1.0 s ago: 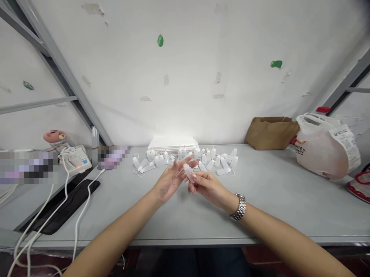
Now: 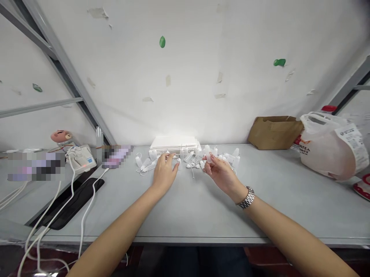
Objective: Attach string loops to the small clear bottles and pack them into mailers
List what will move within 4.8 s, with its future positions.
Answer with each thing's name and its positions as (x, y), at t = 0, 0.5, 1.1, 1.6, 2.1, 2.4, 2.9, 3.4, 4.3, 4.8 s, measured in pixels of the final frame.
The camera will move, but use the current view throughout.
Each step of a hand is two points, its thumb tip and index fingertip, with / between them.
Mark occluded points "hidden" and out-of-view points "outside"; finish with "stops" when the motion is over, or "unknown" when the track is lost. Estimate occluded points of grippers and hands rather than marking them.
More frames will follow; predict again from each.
small clear plastic bottle: (208, 158) (207, 158) (206, 158) (205, 158) (203, 158) (202, 157) (200, 159) (195, 165) (192, 176) (191, 171)
white string loop with cap: hidden hidden hidden hidden hidden (180, 172) (179, 171) (182, 162) (186, 169) (186, 166)
left hand: (177, 162)/(176, 154) (184, 164)/(183, 162) (185, 170)/(194, 166) (186, 170)/(188, 169) (180, 171)/(184, 169) (178, 172)/(182, 165) (177, 173)/(183, 173) (182, 163)/(184, 159) (187, 165)/(189, 163) (186, 162)/(189, 160)
right hand: (212, 154)/(204, 160) (210, 155)/(205, 163) (210, 156)/(203, 161) (208, 157)/(203, 164) (207, 158)/(201, 164) (207, 159)/(200, 165) (205, 161)/(199, 167) (195, 170)/(194, 175) (192, 181)/(193, 181) (191, 173)/(192, 181)

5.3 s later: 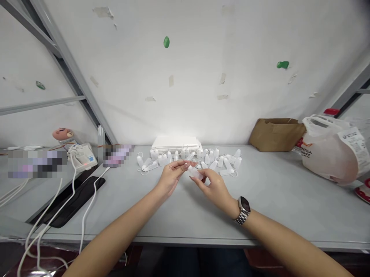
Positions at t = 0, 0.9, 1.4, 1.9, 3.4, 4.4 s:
small clear plastic bottle: (195, 172) (191, 169) (192, 173) (194, 171) (193, 173) (203, 163)
white string loop with cap: (189, 167) (186, 162) (186, 166) (187, 165) (185, 178) (187, 172)
left hand: (189, 164)/(191, 164) (184, 158)/(191, 160) (188, 165)/(190, 164) (186, 163)/(187, 161) (190, 166)/(191, 165) (187, 173)/(189, 170)
right hand: (193, 178)/(196, 177) (196, 171)/(191, 178) (193, 176)/(191, 182) (193, 177)/(198, 176) (191, 177)/(194, 183) (199, 166)/(204, 169)

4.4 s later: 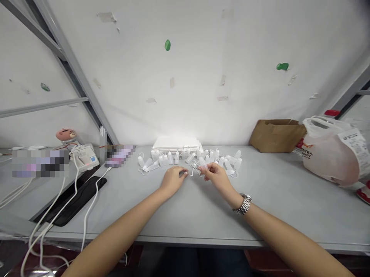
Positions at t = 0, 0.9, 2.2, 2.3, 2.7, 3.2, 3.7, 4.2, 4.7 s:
small clear plastic bottle: (203, 164) (196, 169) (198, 172) (198, 173) (195, 172) (197, 167) (195, 167) (193, 175) (193, 172)
left hand: (188, 174)/(190, 171) (189, 169)/(192, 166) (192, 172)/(198, 163) (194, 174)/(199, 165) (184, 175)/(190, 181) (185, 174)/(192, 168) (187, 162)/(192, 159) (189, 166)/(193, 168) (189, 164)/(193, 166)
right hand: (199, 166)/(204, 170) (195, 174)/(196, 177) (202, 173)/(198, 180) (202, 175)/(198, 183) (199, 173)/(196, 182) (197, 169)/(200, 180) (199, 169)/(195, 177) (195, 174)/(200, 187) (195, 171)/(191, 179)

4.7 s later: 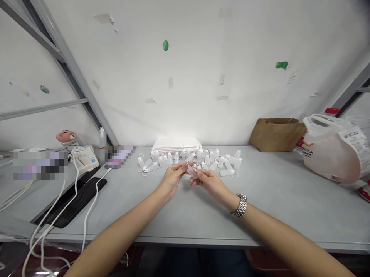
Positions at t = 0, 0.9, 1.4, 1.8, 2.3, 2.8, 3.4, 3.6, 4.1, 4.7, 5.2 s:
left hand: (188, 164)/(192, 166) (190, 165)/(197, 171) (193, 168)/(199, 169) (193, 167)/(199, 174) (186, 164)/(197, 167) (192, 167)/(197, 167) (187, 163)/(197, 169) (188, 165)/(196, 167) (192, 167)/(201, 166) (184, 161)/(195, 163) (189, 165)/(195, 170)
right hand: (194, 171)/(190, 179) (195, 176)/(195, 186) (194, 175)/(195, 185) (194, 174)/(195, 185) (194, 174)/(192, 183) (191, 174)/(192, 185) (191, 177)/(192, 187) (192, 177)/(190, 183) (191, 177)/(193, 187) (195, 173)/(192, 184) (190, 177)/(190, 186)

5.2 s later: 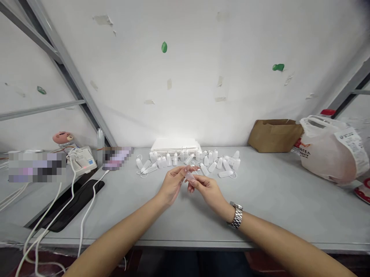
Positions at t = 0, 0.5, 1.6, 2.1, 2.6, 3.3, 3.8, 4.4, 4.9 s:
small clear plastic bottle: (190, 178) (188, 175) (195, 166) (194, 169) (196, 163) (194, 167) (190, 170) (193, 171) (191, 173)
left hand: (188, 167)/(194, 171) (191, 170)/(199, 172) (186, 164)/(191, 164) (182, 163)/(185, 167) (182, 162)/(184, 160) (184, 165)/(188, 159) (182, 162)/(188, 167) (188, 168)/(188, 164) (186, 165)/(187, 166)
right hand: (189, 178)/(189, 187) (191, 179)/(191, 191) (201, 168)/(197, 179) (199, 168)/(201, 184) (202, 165)/(204, 181) (199, 168)/(198, 180) (195, 172)/(193, 180) (194, 174)/(192, 179) (193, 176)/(189, 181)

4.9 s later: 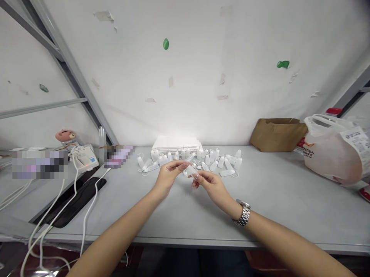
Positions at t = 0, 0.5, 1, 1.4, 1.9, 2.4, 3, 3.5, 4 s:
white string loop with cap: (186, 172) (190, 169) (190, 173) (190, 170) (189, 171) (189, 170) (187, 176) (190, 181) (191, 167)
left hand: (187, 164)/(188, 164) (189, 166)/(194, 169) (189, 165)/(192, 164) (190, 168)/(195, 168) (189, 166)/(193, 165) (187, 166)/(193, 168) (188, 165)/(192, 166) (188, 165)/(193, 166) (192, 169)/(198, 168)
right hand: (194, 175)/(190, 179) (195, 176)/(192, 186) (194, 175)/(189, 172) (196, 175)/(194, 185) (194, 173)/(191, 168) (194, 176)/(193, 185) (196, 170)/(193, 180) (194, 173)/(193, 180) (200, 176)/(196, 184)

